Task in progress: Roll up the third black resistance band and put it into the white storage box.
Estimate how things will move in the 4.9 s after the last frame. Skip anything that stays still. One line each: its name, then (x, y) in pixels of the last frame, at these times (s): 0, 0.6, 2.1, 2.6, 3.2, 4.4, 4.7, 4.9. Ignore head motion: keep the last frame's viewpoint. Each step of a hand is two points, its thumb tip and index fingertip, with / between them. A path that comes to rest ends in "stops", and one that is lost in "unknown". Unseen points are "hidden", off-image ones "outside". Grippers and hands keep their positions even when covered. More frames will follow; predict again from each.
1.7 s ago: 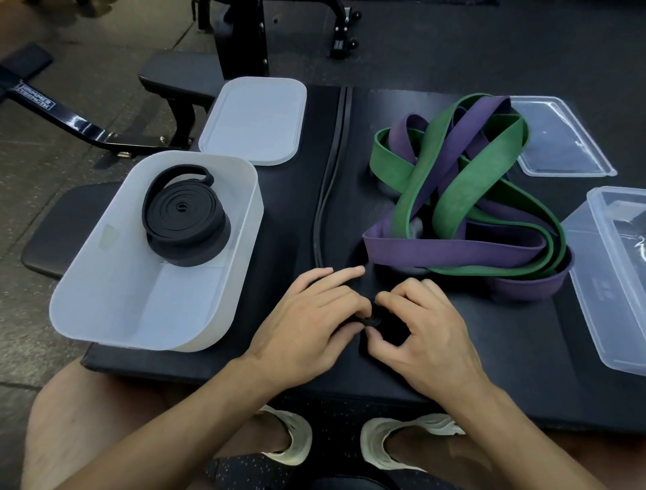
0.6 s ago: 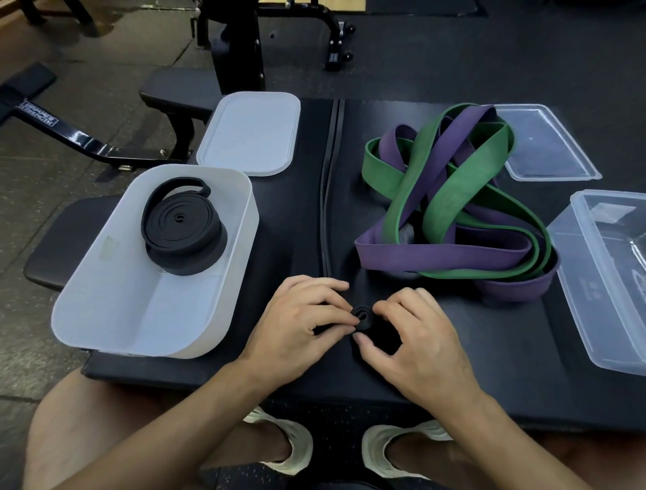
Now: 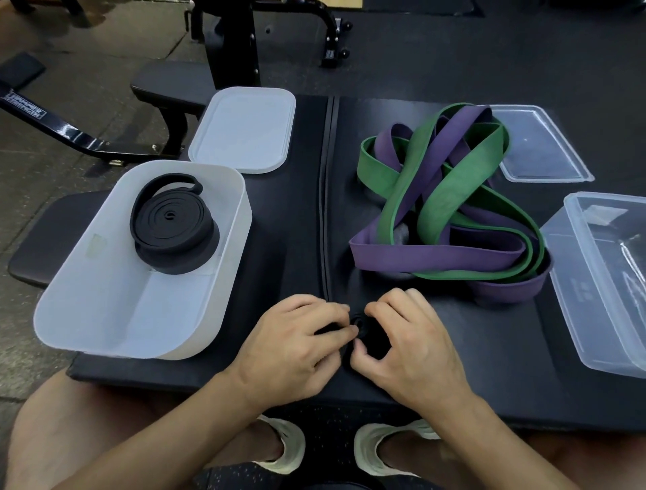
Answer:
thin black resistance band: (361, 325) (359, 328) (345, 326) (347, 322) (341, 323) stops
left hand: (338, 336)/(354, 330) (337, 327)/(349, 318) (342, 314)/(312, 318) (343, 311)/(316, 319) (331, 305)/(307, 320) (335, 310)/(312, 323) stops
right hand: (359, 336)/(372, 321) (349, 336)/(366, 318) (336, 332)/(350, 318) (342, 337)/(334, 295) (320, 339)/(343, 306) (337, 341)/(338, 299) (361, 346)/(332, 307) (353, 344)/(336, 302)

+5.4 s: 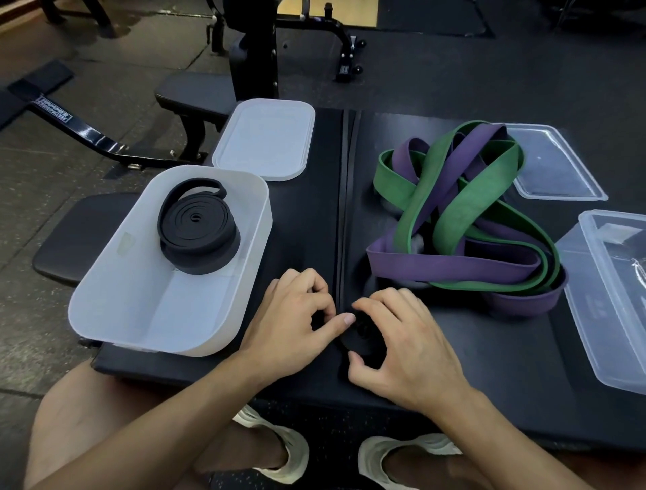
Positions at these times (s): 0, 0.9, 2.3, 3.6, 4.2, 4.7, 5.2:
left hand: (352, 315)/(328, 327) (351, 311)/(324, 328) (354, 315)/(324, 330) (348, 308)/(320, 326) (341, 301)/(321, 320) stops
right hand: (353, 353)/(357, 307) (350, 348)/(360, 306) (379, 348)/(346, 299) (341, 341)/(378, 289) (370, 350)/(353, 299) (345, 344)/(372, 292) (370, 354)/(347, 306)

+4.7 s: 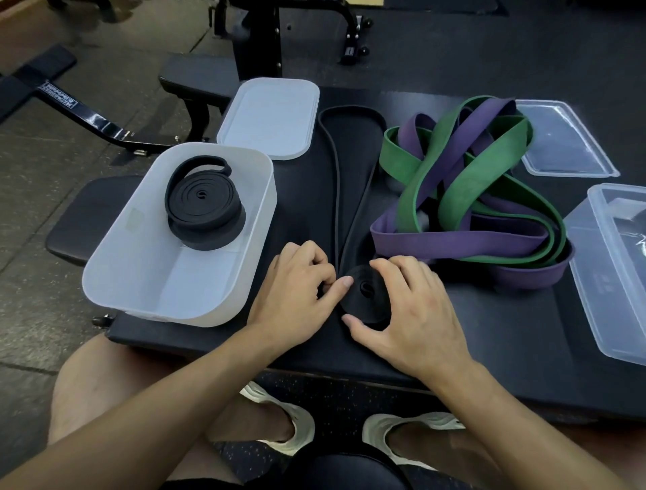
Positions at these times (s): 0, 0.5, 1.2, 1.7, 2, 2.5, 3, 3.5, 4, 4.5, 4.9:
thin black resistance band: (366, 293) (358, 306) (364, 308) (367, 305) (368, 305) (358, 319) (368, 307) (359, 321) (370, 309) (356, 321) (366, 306)
right hand: (349, 317)/(376, 266) (374, 325)/(351, 280) (361, 337)/(363, 288) (347, 335)/(376, 282) (352, 333)/(379, 287) (380, 342)/(351, 300) (352, 337)/(379, 287) (379, 348)/(354, 304) (346, 340)/(387, 292) (378, 352)/(350, 309) (336, 336)/(386, 292)

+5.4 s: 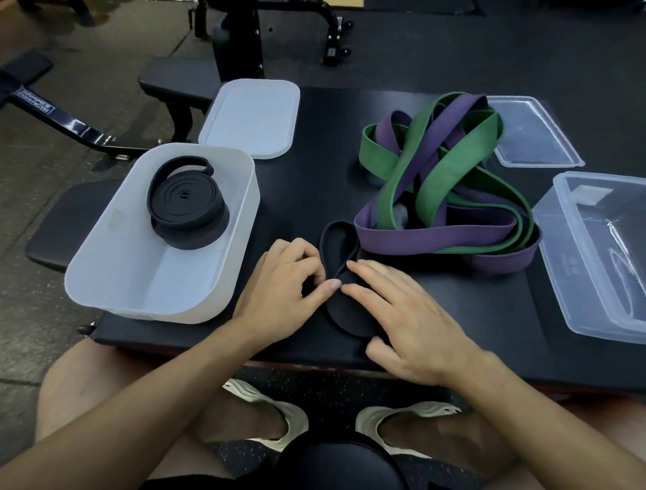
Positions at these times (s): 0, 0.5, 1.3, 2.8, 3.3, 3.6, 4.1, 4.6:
thin black resistance band: (352, 309) (359, 297) (360, 296) (351, 302) (348, 314) (352, 319) (288, 256) (160, 261)
left hand: (338, 278)/(318, 290) (337, 282)/(317, 292) (338, 282)/(321, 287) (337, 278)/(343, 258) (337, 289)/(345, 264) (340, 293)/(348, 270) (257, 227)/(256, 206) (123, 256)/(121, 240)
right hand: (373, 336)/(346, 286) (331, 332)/(379, 280) (338, 348)/(368, 275) (330, 339)/(355, 281) (358, 283)/(362, 240) (364, 287)/(358, 266) (298, 218)/(291, 197) (154, 220)/(151, 214)

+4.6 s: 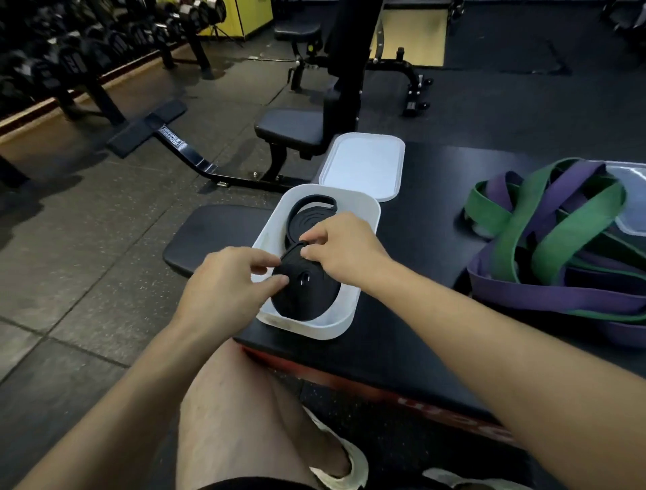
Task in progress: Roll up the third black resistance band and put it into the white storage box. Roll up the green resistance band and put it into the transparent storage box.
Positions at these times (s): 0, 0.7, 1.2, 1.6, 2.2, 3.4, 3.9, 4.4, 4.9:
thin black resistance band: (304, 282) (297, 287) (293, 293) (298, 282) (303, 291) (284, 280) stops
green resistance band: (567, 237) (567, 237) (567, 237) (567, 237) (567, 237) (567, 237) (567, 237) (568, 214) (565, 234)
purple resistance band: (560, 297) (560, 297) (560, 297) (560, 297) (560, 297) (560, 297) (560, 297) (560, 297) (544, 279)
left hand: (284, 274)/(280, 261) (319, 298)/(290, 291) (319, 309)/(290, 292) (321, 306)/(293, 297) (327, 308)/(294, 294) (433, 250)/(422, 232) (552, 269)/(537, 248) (558, 237)/(517, 216) (605, 161)/(604, 128)
right hand: (305, 248)/(300, 242) (295, 266)/(288, 276) (305, 269)/(296, 273) (308, 272)/(308, 266) (323, 298)/(326, 293) (484, 267)/(468, 251) (576, 263)/(560, 247) (564, 239)/(564, 225) (613, 177)/(627, 186)

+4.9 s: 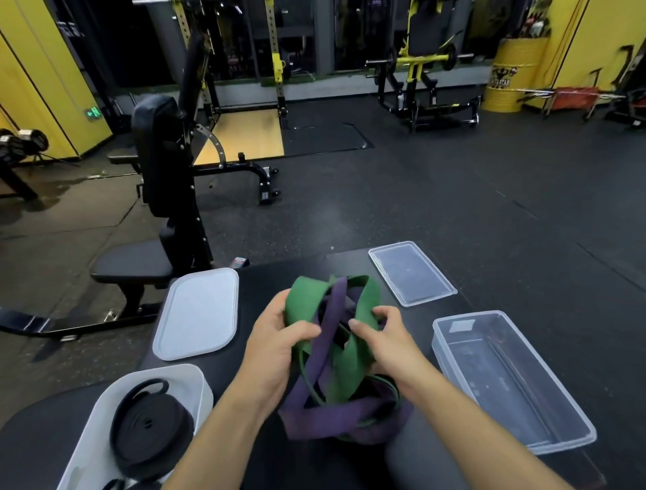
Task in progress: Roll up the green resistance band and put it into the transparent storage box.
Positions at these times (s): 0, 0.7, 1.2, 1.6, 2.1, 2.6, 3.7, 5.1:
green resistance band: (351, 349) (323, 317) (335, 309) (308, 302) (306, 289) (333, 295) (267, 287) (248, 299)
purple resistance band: (333, 414) (319, 422) (328, 430) (338, 422) (344, 404) (356, 446) (324, 377) (355, 368)
left hand: (318, 336)/(317, 301) (295, 332)/(292, 304) (343, 295)/(332, 262) (293, 254)/(291, 264) (239, 213)/(284, 219) (269, 268)/(302, 277) (298, 288)/(295, 278) (218, 282)/(226, 258)
right hand: (347, 317)/(365, 310) (328, 294)/(350, 290) (304, 254)/(310, 259) (336, 340)/(316, 290) (335, 365)/(322, 358) (339, 323)/(335, 337) (315, 299)/(322, 294) (360, 334)/(384, 336)

